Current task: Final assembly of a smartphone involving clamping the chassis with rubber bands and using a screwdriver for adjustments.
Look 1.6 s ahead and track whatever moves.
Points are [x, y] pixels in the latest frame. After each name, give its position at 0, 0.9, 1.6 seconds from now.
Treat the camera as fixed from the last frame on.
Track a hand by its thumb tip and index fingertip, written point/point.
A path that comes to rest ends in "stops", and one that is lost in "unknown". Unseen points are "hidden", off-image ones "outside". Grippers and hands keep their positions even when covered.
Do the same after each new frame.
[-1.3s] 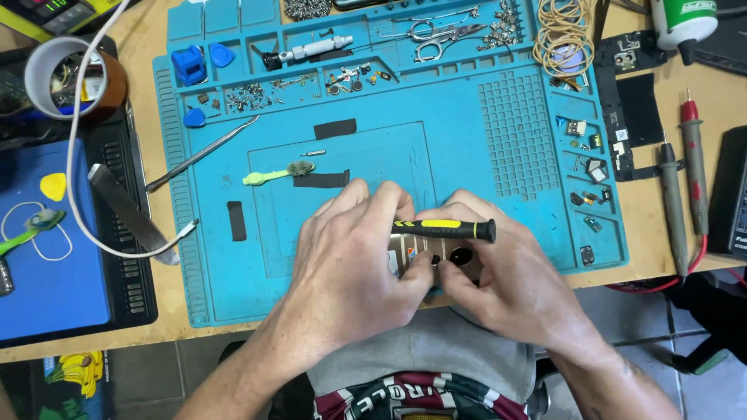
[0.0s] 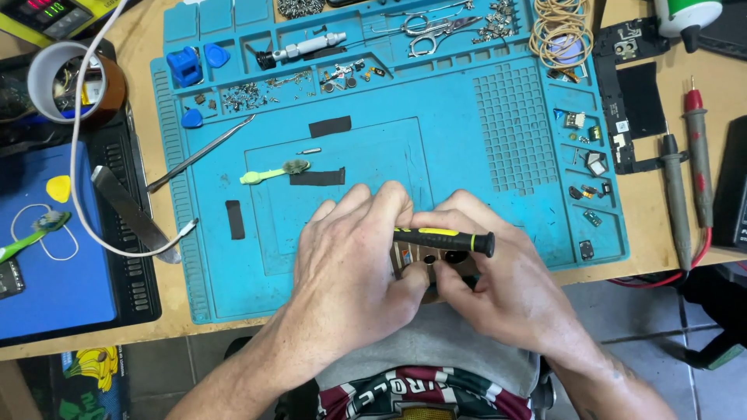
black and yellow screwdriver: [439, 238] [447, 270] [440, 268]
gold smartphone: [420, 259] [422, 249] [425, 244]
left hand: [406, 270]/[396, 239] [407, 269]/[393, 263] [393, 266]/[392, 254]
right hand: [444, 264]/[402, 228] [422, 271]/[410, 246] [426, 281]/[406, 224]

